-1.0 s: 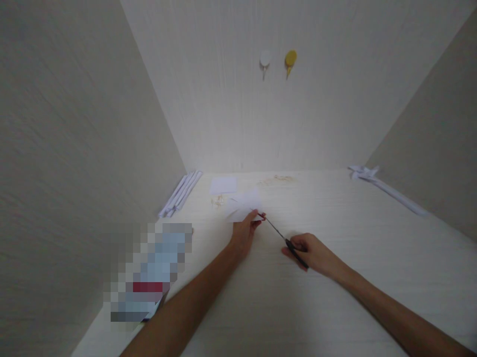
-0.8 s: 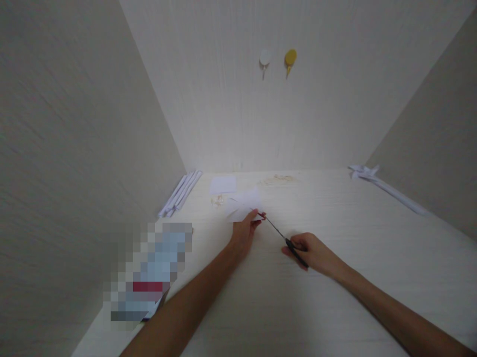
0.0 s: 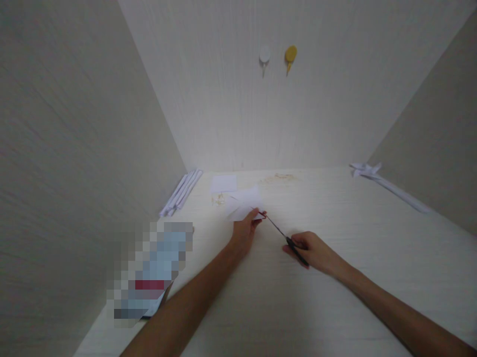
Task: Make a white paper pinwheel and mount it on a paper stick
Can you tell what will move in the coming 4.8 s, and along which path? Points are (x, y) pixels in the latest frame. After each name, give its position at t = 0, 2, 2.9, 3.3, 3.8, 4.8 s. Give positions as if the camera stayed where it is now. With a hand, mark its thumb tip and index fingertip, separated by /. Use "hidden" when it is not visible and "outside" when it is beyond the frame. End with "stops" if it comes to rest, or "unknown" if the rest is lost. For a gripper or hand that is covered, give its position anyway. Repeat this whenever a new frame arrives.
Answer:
white paper square with diagonal slits: (245, 203) (288, 223) (277, 221) (270, 211) stops
black-handled scissors: (288, 239) (315, 209) (315, 208) (298, 217) (301, 220) (302, 220)
right hand: (282, 250)/(299, 258) (301, 225)/(312, 229) (304, 215)/(305, 223) (282, 231)/(287, 231) (283, 240)/(287, 232) (284, 240)/(290, 233)

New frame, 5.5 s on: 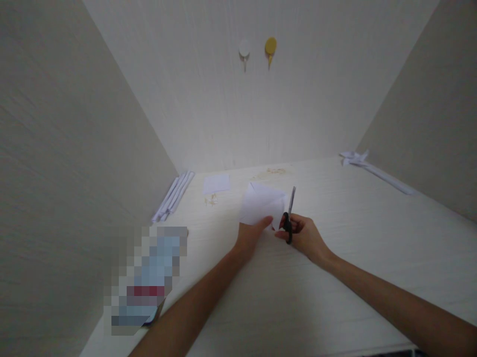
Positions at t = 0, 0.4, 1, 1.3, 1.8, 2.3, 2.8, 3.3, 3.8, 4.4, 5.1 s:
white paper square with diagonal slits: (263, 205) (265, 207) (266, 207) (243, 200) (233, 203) stops
black-handled scissors: (289, 215) (293, 214) (293, 213) (287, 211) (277, 232) stops
left hand: (271, 216)/(266, 205) (272, 218)/(269, 208) (274, 221)/(270, 212) (254, 207)/(251, 207) (246, 205)/(244, 203) stops
right hand: (274, 237)/(281, 228) (275, 230)/(284, 228) (276, 229)/(282, 226) (279, 223)/(279, 225) (275, 241)/(286, 248) stops

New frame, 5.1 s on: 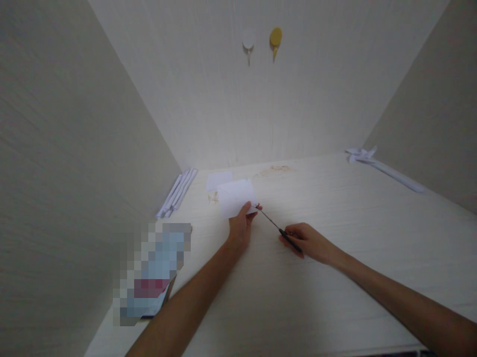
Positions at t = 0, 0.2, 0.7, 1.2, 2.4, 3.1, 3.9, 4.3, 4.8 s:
white paper square with diagonal slits: (236, 197) (237, 198) (237, 197) (236, 198) (236, 198) (273, 208) (277, 218) (269, 206) (274, 212)
black-handled scissors: (280, 230) (281, 230) (281, 230) (280, 230) (284, 219) (304, 205) stops
left hand: (252, 202)/(248, 200) (252, 202)/(248, 201) (252, 202)/(248, 201) (251, 202)/(248, 200) (252, 201)/(248, 200) (268, 210)/(268, 209) (277, 223)/(274, 210) (270, 212)/(266, 201) (275, 217)/(272, 209)
right hand: (278, 238)/(290, 248) (278, 238)/(291, 248) (277, 238)/(291, 248) (278, 239)/(290, 247) (279, 227)/(290, 238) (289, 218)/(295, 218) (297, 211)/(301, 217) (291, 215)/(293, 222) (291, 216)/(297, 222)

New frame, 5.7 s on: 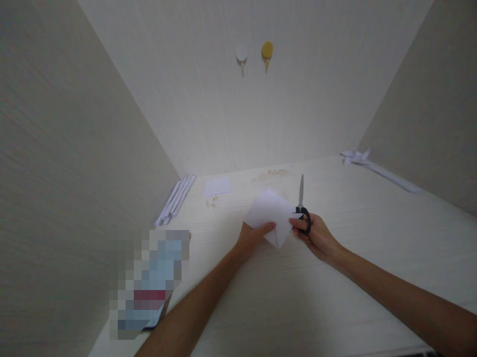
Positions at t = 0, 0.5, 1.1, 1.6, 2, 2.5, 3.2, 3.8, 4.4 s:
white paper square with diagonal slits: (272, 216) (272, 215) (260, 211) (261, 211) (263, 209) (267, 209) (270, 209) (242, 207) (239, 208)
black-handled scissors: (301, 207) (302, 205) (292, 216) (293, 217) (293, 215) (295, 213) (295, 213) (286, 219) (282, 237)
left hand: (274, 223)/(272, 216) (276, 226)/(273, 224) (267, 213)/(265, 214) (268, 215)/(265, 217) (268, 216)/(266, 217) (271, 219)/(269, 218) (277, 224)/(274, 219) (253, 208)/(251, 209) (249, 208)/(248, 208)
right hand: (289, 219)/(296, 226) (289, 217)/(296, 224) (278, 238)/(282, 228) (278, 239)/(283, 228) (278, 236)/(284, 228) (278, 231)/(286, 228) (279, 230)/(286, 229) (281, 232)/(279, 233) (279, 247)/(297, 251)

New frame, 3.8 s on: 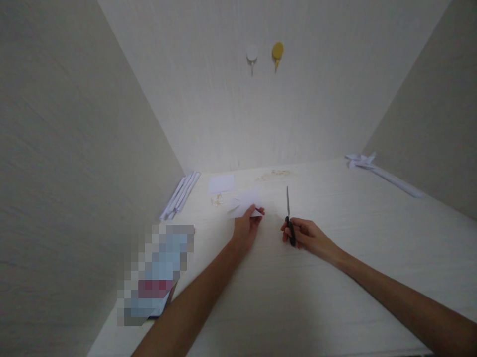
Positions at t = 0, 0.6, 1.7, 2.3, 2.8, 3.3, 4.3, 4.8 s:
white paper square with diagonal slits: (247, 204) (243, 205) (244, 205) (244, 205) (244, 205) (244, 205) (283, 217) (286, 227)
black-handled scissors: (289, 218) (285, 236) (284, 234) (284, 234) (284, 233) (284, 234) (312, 207) (309, 205)
left hand: (257, 206)/(255, 207) (253, 206)/(252, 206) (254, 206)/(251, 205) (255, 207)/(253, 205) (254, 207)/(251, 205) (254, 206)/(252, 205) (287, 234)/(286, 230) (268, 211)/(290, 222)
right hand: (285, 230)/(282, 232) (282, 245)/(299, 250) (282, 241)/(296, 251) (281, 241)/(296, 251) (282, 239)/(295, 251) (282, 239)/(295, 250) (296, 219)/(305, 223) (299, 221)/(308, 223)

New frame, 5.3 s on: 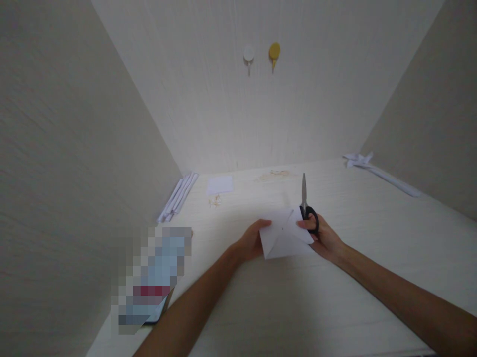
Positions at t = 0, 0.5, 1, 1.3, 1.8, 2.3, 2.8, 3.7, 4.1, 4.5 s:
white paper square with diagonal slits: (284, 233) (288, 238) (258, 207) (264, 209) (269, 210) (267, 209) (268, 209) (254, 208) (266, 211) (267, 211)
black-handled scissors: (305, 206) (305, 206) (303, 208) (294, 217) (296, 218) (298, 215) (299, 215) (297, 215) (291, 221) (296, 218)
left hand: (274, 225)/(283, 226) (287, 246)/(290, 228) (263, 210)/(259, 205) (267, 212)/(264, 208) (271, 215)/(269, 215) (273, 216)/(271, 215) (274, 217)/(273, 216) (265, 212)/(270, 220) (275, 220)/(274, 224) (277, 222)/(278, 231)
right hand: (296, 223)/(306, 225) (296, 221)/(299, 221) (287, 223)/(291, 221) (279, 238)/(283, 232) (279, 241)/(286, 232) (280, 233)/(289, 230) (280, 230)/(290, 230) (281, 230)/(288, 230) (279, 234)/(280, 231) (280, 229)/(283, 232)

